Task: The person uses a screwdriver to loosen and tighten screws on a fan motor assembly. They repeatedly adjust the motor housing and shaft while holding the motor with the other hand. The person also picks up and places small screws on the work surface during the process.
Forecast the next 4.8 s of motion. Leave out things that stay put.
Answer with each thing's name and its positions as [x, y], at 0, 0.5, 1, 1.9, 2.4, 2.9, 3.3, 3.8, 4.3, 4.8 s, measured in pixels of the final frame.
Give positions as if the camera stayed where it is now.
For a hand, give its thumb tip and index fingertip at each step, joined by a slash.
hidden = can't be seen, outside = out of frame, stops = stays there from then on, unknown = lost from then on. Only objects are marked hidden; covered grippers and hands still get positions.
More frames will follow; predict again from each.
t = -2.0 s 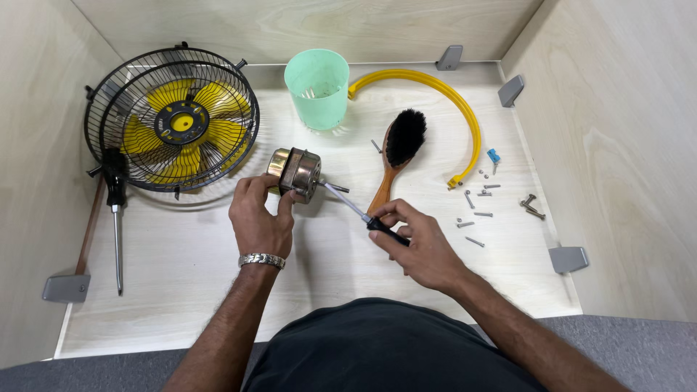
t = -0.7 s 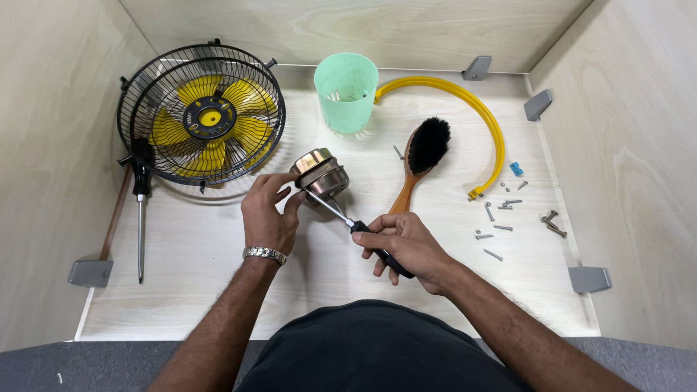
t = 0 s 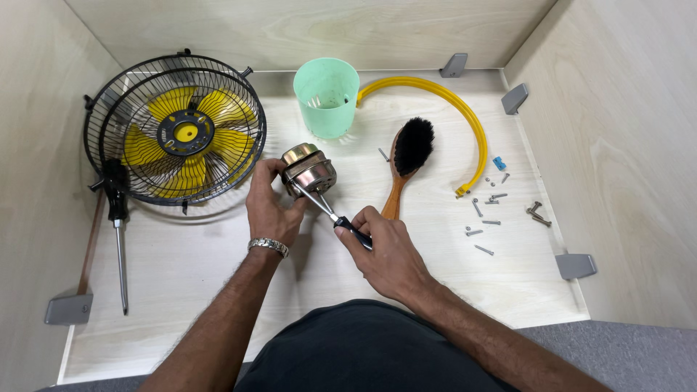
metal fan motor: [308, 171] [296, 181] [295, 185] [294, 182] [294, 182] [296, 178] [299, 180] [286, 181] stops
black-handled screwdriver: [340, 221] [353, 215] [353, 220] [348, 192] [345, 196] [348, 198] [361, 185] [345, 194] stops
left hand: [309, 191]/[286, 168] [308, 197]/[286, 174] [305, 204]/[284, 177] [304, 197]/[276, 162] [305, 199]/[275, 162] [307, 194]/[277, 165] [310, 199]/[284, 165] [299, 201]/[272, 166] [301, 201]/[273, 165] [301, 193]/[273, 155]
right hand: [339, 232]/[354, 237] [350, 230]/[358, 227] [355, 213]/[341, 239] [347, 209]/[360, 212] [344, 198]/[349, 225] [346, 216]/[365, 232] [359, 202]/[382, 211] [347, 188]/[360, 213] [357, 207]/[372, 216] [351, 198]/[366, 213]

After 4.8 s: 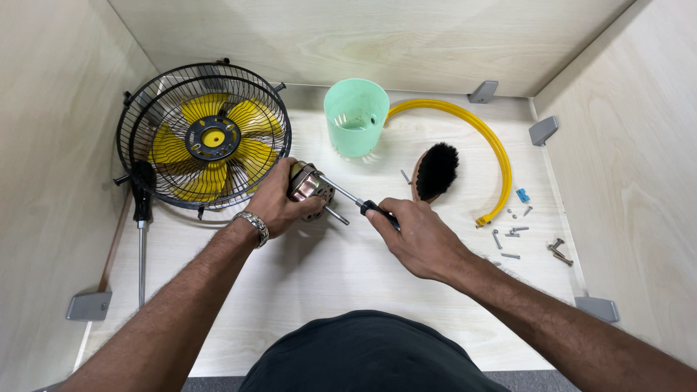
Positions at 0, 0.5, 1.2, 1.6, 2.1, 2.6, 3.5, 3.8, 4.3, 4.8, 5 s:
metal fan motor: [309, 189] [304, 192] [316, 200] [321, 208] [334, 217] [342, 219] [320, 220] [316, 224] [305, 225] stops
black-handled screwdriver: [365, 206] [363, 211] [385, 223] [383, 201] [372, 205] stops
small silver screw: [498, 241] [498, 241] [498, 241] [498, 241] [498, 241] [498, 241] [411, 231] [335, 214] [310, 220] hidden hidden
left hand: [320, 205]/[297, 166] [319, 210]/[292, 166] [332, 219]/[293, 179] [329, 239]/[293, 181] [346, 248]/[303, 195] [377, 236]/[309, 200] [343, 235]/[296, 217] [331, 234]/[289, 209] [321, 240]/[285, 219] [316, 239]/[286, 215] [318, 249]/[289, 208]
right hand: [370, 214]/[383, 231] [374, 203]/[369, 234] [394, 235]/[389, 243] [379, 236]/[400, 218] [457, 209]/[466, 210] [513, 245]/[524, 244] [427, 233]/[424, 228] [346, 215]/[351, 205] [306, 227]/[312, 217] [335, 207]/[341, 203] [353, 228]/[362, 222]

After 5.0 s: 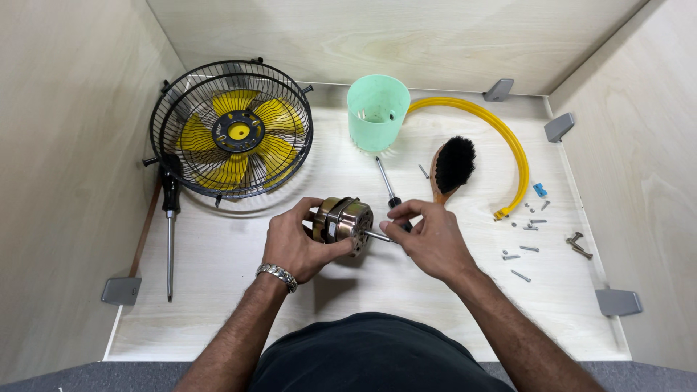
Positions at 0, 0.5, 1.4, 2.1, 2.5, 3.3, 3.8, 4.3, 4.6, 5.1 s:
metal fan motor: [341, 224] [350, 219] [353, 212] [371, 234] [372, 239] [372, 238] [370, 230] stops
small silver nut: [514, 224] [514, 224] [507, 228] [409, 221] [378, 210] hidden hidden hidden hidden hidden
left hand: [350, 247]/[320, 206] [332, 254]/[339, 189] [372, 223]/[324, 217] [362, 252]/[355, 212] [363, 257]/[357, 219] [363, 257]/[359, 217] [381, 244]/[358, 216] stops
right hand: [384, 227]/[392, 221] [388, 271]/[389, 268] [519, 233]/[527, 229] [432, 227]/[428, 231] [388, 212]/[387, 217] [385, 215]/[384, 218] [384, 211]/[387, 213] [382, 207]/[386, 212] [384, 210]/[384, 211] [381, 204]/[386, 209]

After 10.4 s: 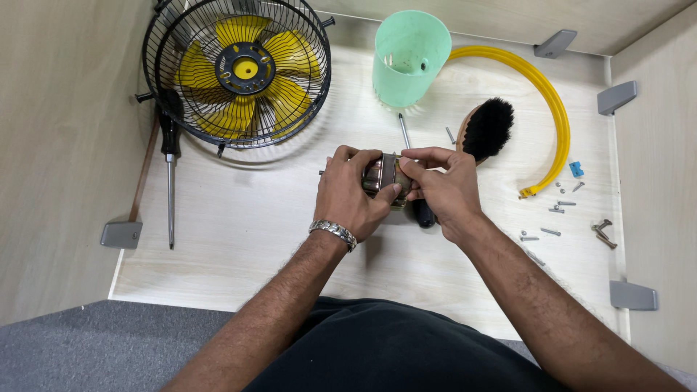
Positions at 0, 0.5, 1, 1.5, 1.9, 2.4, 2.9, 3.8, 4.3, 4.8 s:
right hand: [402, 163]/[401, 158] [401, 163]/[404, 158] [401, 156]/[396, 155] [402, 155]/[397, 157] [402, 150]/[399, 153] [401, 151]/[395, 152] [400, 158]/[400, 156] [397, 153]/[399, 157] [401, 150]/[401, 155] [399, 145]/[403, 151]

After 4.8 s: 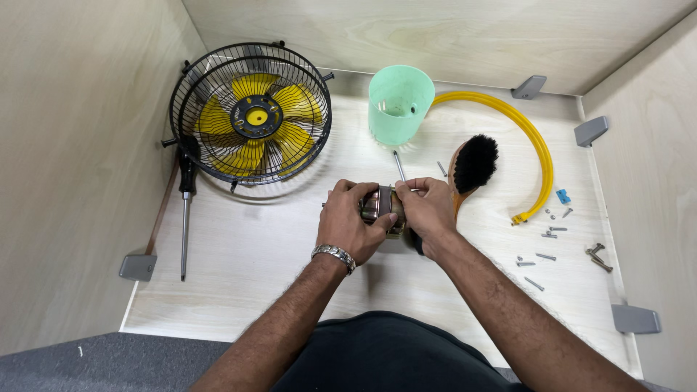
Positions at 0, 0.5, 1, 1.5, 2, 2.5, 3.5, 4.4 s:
left hand: [394, 221]/[372, 192] [393, 221]/[371, 193] [393, 222]/[371, 193] [390, 220]/[368, 189] [386, 220]/[371, 188] [379, 220]/[376, 184] stops
right hand: [398, 184]/[402, 190] [398, 184]/[399, 187] [395, 181]/[399, 188] [394, 185]/[393, 189] [397, 192]/[396, 193] [401, 196]/[399, 198] [396, 187]/[382, 195] [396, 191]/[385, 194]

